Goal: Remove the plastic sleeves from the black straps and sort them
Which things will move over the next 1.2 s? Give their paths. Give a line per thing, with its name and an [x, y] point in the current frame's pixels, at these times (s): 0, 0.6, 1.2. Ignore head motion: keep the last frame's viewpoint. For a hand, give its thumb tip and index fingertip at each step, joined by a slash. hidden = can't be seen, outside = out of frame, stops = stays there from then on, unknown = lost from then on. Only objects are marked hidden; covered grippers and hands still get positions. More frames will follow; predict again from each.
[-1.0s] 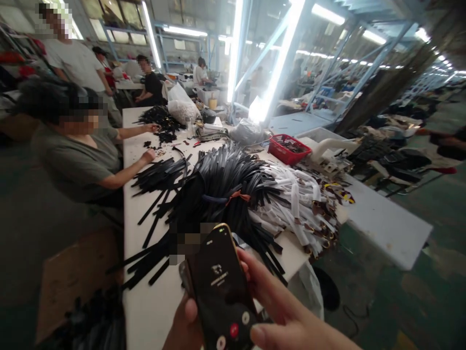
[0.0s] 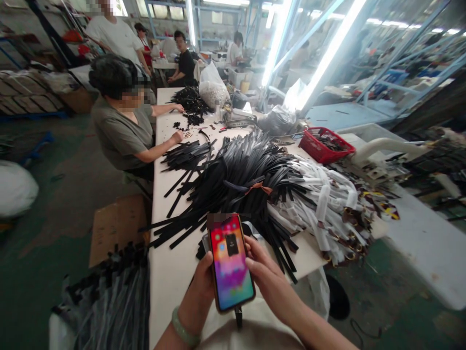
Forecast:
smartphone: [231, 262] [274, 240] [289, 232]
left hand: [210, 251]/[232, 247] [260, 233]/[270, 227] [271, 222]/[288, 220]
right hand: [248, 260]/[239, 238] [279, 226]/[272, 221] [317, 265]/[314, 240]

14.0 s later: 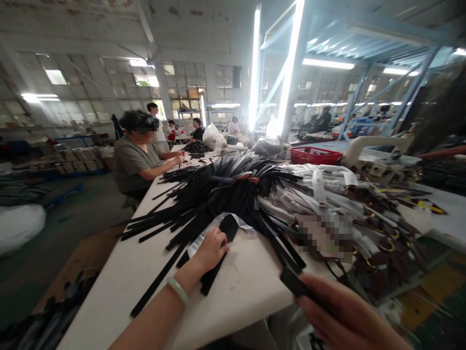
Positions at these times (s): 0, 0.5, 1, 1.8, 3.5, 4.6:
black strap: hidden [228, 266] [226, 259] [231, 264] outside [199, 260]
clear plastic sleeve: [215, 228] [181, 247] [176, 251] [181, 251] outside [173, 307]
left hand: [226, 249]/[226, 245] [183, 238]/[184, 230] [179, 245]/[179, 233] [183, 245]/[183, 235] outside [206, 252]/[204, 242]

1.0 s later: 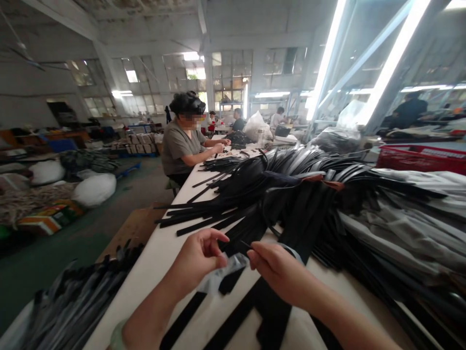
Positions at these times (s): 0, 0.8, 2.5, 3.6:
black strap: [320, 329] outside outside [258, 297]
clear plastic sleeve: [224, 271] [231, 273] outside outside
right hand: [248, 253]/[256, 270] [246, 270]/[268, 286] unknown

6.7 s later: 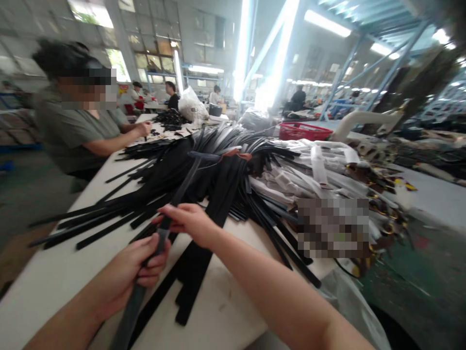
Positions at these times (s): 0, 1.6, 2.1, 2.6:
black strap: [157, 251] [164, 243] hidden hidden
clear plastic sleeve: [154, 258] [164, 243] hidden hidden
right hand: [167, 205]/[164, 215] [205, 183]/[199, 193] [143, 263]/[145, 262] [156, 273]/[157, 267]

